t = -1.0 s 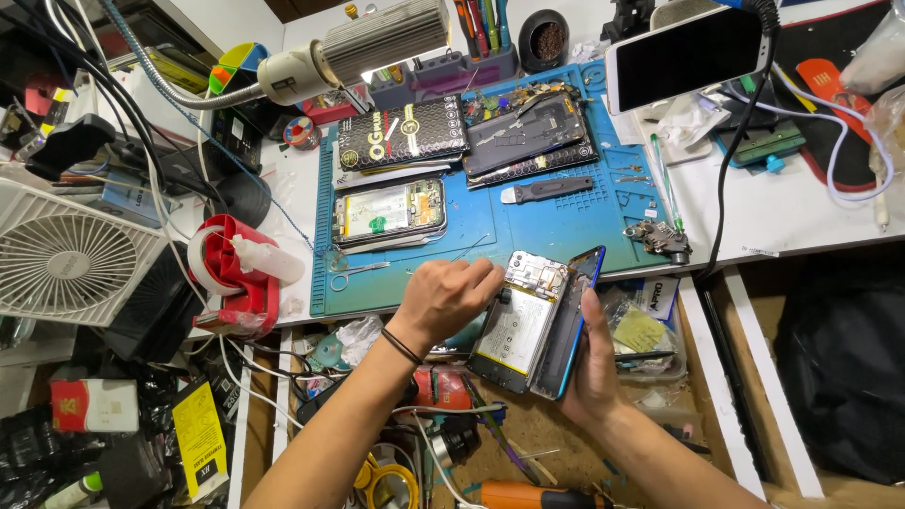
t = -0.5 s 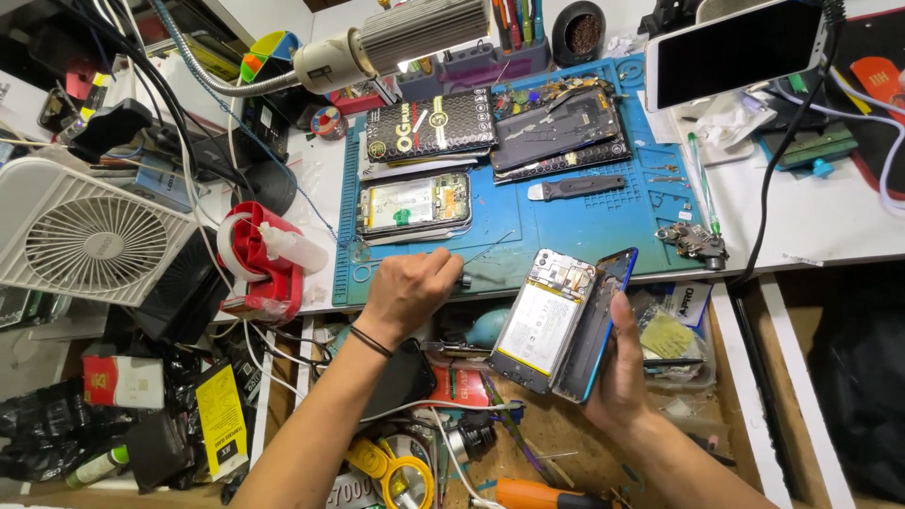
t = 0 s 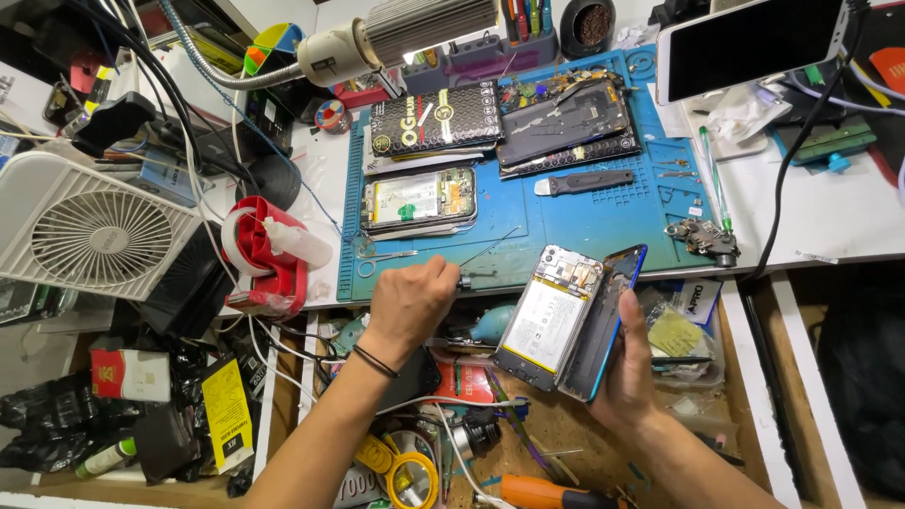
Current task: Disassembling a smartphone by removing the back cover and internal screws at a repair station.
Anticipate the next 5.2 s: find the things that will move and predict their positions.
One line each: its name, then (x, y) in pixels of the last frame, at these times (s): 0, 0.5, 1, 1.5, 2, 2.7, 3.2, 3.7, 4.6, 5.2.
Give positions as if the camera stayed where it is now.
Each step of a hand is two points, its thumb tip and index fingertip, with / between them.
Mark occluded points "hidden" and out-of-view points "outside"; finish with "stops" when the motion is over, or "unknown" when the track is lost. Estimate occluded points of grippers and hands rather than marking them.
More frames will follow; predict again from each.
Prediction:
small black screwdriver: (461, 283) (449, 283) (439, 281) (443, 277) (451, 279) (402, 262) (390, 258) (454, 334) (557, 291) (522, 283)
left hand: (431, 272)/(435, 296) (431, 269)/(432, 288) (444, 283)/(452, 273) (449, 277)/(455, 272) (450, 280)/(455, 274) (404, 266)/(411, 263) (404, 253)/(412, 253) (471, 330)/(475, 337) (558, 305)/(575, 282) (543, 285)/(543, 276)
right hand: (630, 300)/(571, 277) (631, 300)/(572, 276) (627, 300)/(568, 278) (630, 298)/(569, 275) (632, 300)/(571, 280) (630, 301)/(571, 278) (634, 300)/(570, 277) (633, 311)/(561, 289) (623, 304)/(556, 292) (637, 305)/(554, 285)

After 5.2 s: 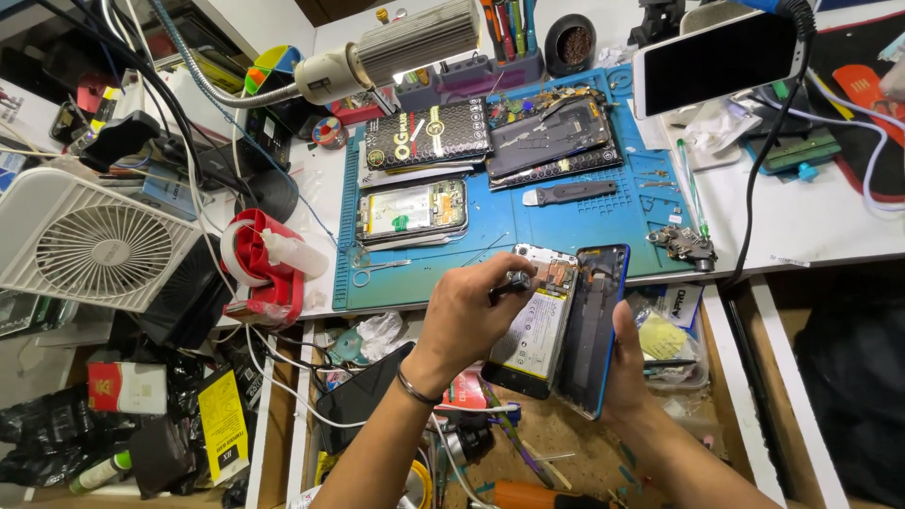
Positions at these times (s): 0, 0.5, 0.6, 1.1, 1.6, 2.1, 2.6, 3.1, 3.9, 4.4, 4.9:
opened smartphone body with exposed battery: (534, 325) (534, 326) (534, 325) (533, 331) (535, 330) (535, 330) (533, 332) (533, 332) (530, 336) (543, 303) (553, 297)
blue phone back cover: (593, 331) (588, 333) (584, 333) (582, 335) (586, 333) (584, 334) (582, 334) (580, 334) (577, 335) (604, 314) (623, 327)
small black screwdriver: (511, 286) (528, 315) (538, 309) (547, 297) (544, 295) (548, 296) (549, 296) (551, 293) (548, 294) (586, 399) (584, 442)
left hand: (531, 288)/(531, 279) (536, 320)/(547, 300) (543, 319)/(556, 295) (553, 310)/(562, 290) (556, 309)/(544, 282) (552, 311)/(560, 289) (551, 309)/(562, 288) (552, 309)/(553, 288) (549, 308)/(539, 287) (611, 413)/(588, 370) (588, 400)/(580, 397)
right hand: (621, 305)/(543, 289) (616, 309)/(544, 301) (612, 309)/(543, 299) (604, 311)/(542, 292) (609, 309)/(538, 304) (607, 310)/(543, 289) (602, 310)/(542, 299) (598, 311)/(541, 306) (595, 310)/(539, 307) (630, 310)/(558, 302) (673, 289)/(578, 265)

